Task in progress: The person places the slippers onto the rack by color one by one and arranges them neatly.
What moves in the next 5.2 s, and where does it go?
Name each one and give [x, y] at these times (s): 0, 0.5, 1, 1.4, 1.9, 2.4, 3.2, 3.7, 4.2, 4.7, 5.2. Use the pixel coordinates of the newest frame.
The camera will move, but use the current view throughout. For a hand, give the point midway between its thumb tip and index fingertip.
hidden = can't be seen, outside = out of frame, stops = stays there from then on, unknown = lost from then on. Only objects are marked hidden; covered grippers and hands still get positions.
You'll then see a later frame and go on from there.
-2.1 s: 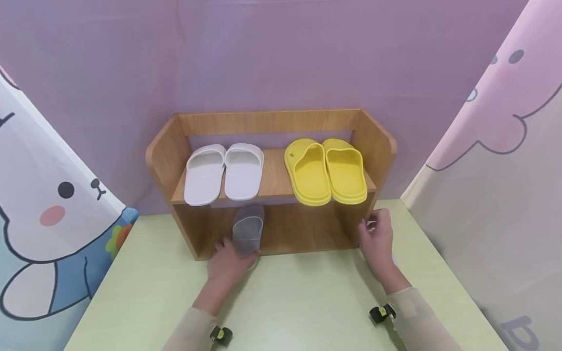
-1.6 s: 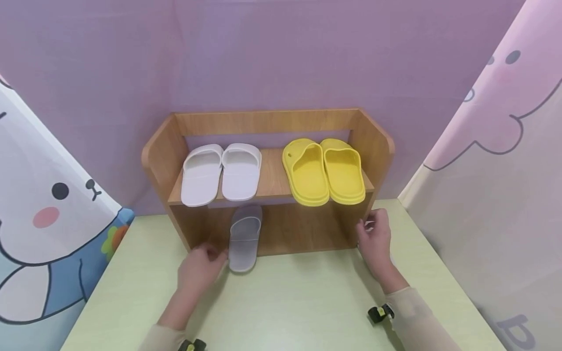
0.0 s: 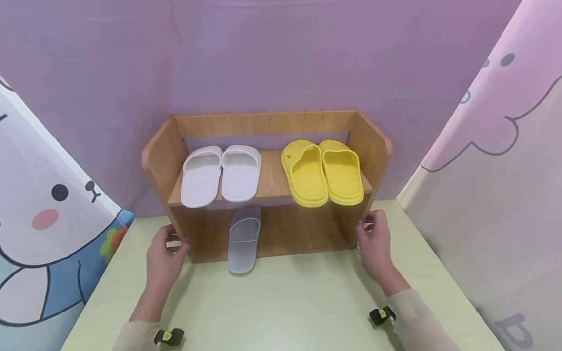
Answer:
gray slipper: hidden [370, 251] [370, 251] [372, 249] [372, 248] [376, 240] [387, 213] [393, 206] [404, 206] [399, 209] [383, 213]
right hand: [362, 220] [364, 226] [374, 244] [376, 253] [375, 259] [379, 253] [384, 236] [388, 232] [394, 230] [386, 232] [374, 237]

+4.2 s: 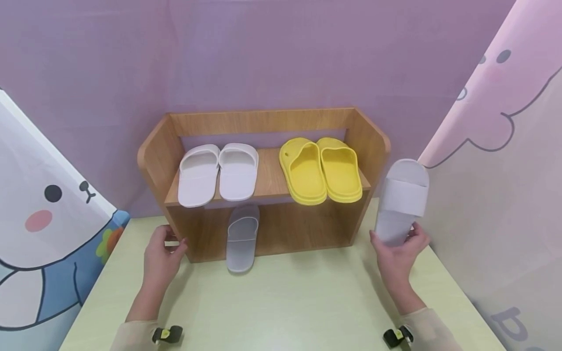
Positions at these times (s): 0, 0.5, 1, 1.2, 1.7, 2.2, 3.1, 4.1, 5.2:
gray slipper: [402, 203] [397, 206] [381, 211] [374, 214] [352, 220] [327, 228] [296, 241] [291, 234] [287, 228]
right hand: [392, 227] [385, 229] [372, 234] [367, 237] [352, 241] [337, 245] [316, 254] [307, 249] [294, 241]

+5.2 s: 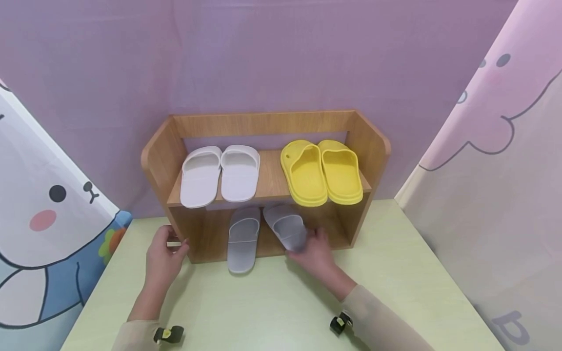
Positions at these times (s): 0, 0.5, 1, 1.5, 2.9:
gray slipper: [288, 229] [284, 229] [281, 230] [278, 233] [273, 237]
right hand: [295, 242] [289, 242] [285, 245] [281, 249] [274, 255]

